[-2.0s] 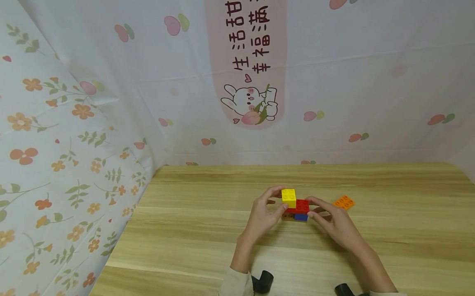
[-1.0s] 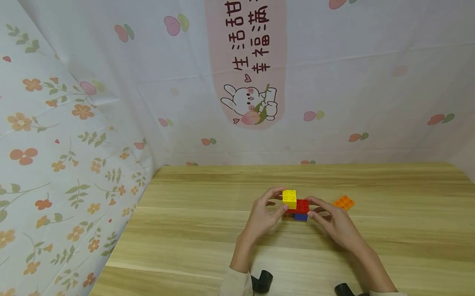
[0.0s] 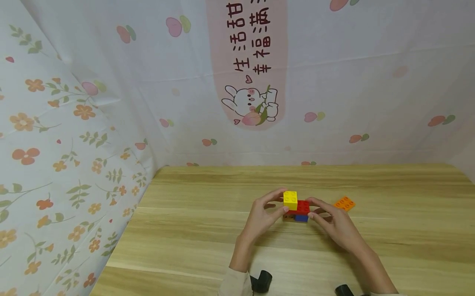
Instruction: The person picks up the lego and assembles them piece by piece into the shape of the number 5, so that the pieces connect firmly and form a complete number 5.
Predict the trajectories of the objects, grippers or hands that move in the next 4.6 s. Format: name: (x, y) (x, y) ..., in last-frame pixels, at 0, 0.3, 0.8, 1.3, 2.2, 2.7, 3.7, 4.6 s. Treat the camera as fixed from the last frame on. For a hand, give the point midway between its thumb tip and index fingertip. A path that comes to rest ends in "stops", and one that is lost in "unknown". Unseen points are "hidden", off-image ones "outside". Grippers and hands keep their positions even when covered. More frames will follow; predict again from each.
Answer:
left hand: (291, 199) (289, 198) (285, 191) (294, 195) stops

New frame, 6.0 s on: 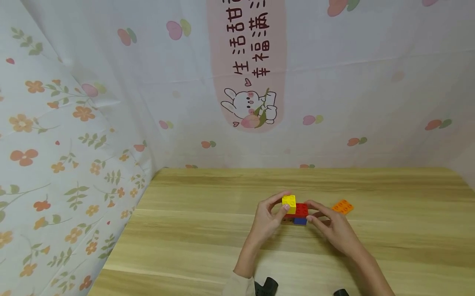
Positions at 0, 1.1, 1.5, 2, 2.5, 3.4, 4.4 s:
flat orange lego plate: (342, 207) (342, 207) (342, 207) (343, 211) (340, 212) (334, 209) (317, 198)
right hand: (309, 210) (309, 211) (323, 208) (335, 217) (338, 213) (342, 214) (329, 203)

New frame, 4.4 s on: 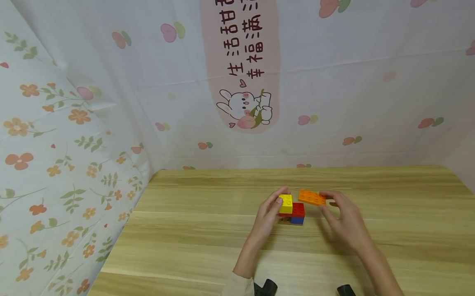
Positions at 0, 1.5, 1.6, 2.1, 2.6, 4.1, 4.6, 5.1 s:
flat orange lego plate: (312, 197) (301, 194) (301, 193) (295, 193) (293, 195) stops
right hand: (324, 202) (314, 200) (313, 199) (307, 199) (303, 200) stops

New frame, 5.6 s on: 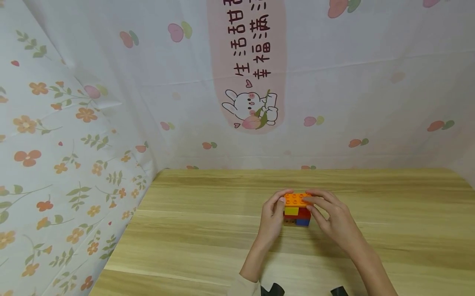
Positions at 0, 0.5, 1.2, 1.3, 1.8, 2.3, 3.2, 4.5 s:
yellow square brick: (292, 210) (292, 210) (292, 210) (292, 210) (292, 210) (292, 210) (292, 210) (291, 198)
flat orange lego plate: (298, 200) (298, 200) (298, 201) (298, 201) (298, 201) (299, 201) (298, 201) (297, 187)
left hand: (292, 194) (293, 196) (293, 196) (293, 196) (293, 197) (291, 193) (278, 209) (292, 208)
right hand: (309, 206) (309, 207) (309, 207) (309, 207) (309, 208) (310, 206) (323, 224) (311, 210)

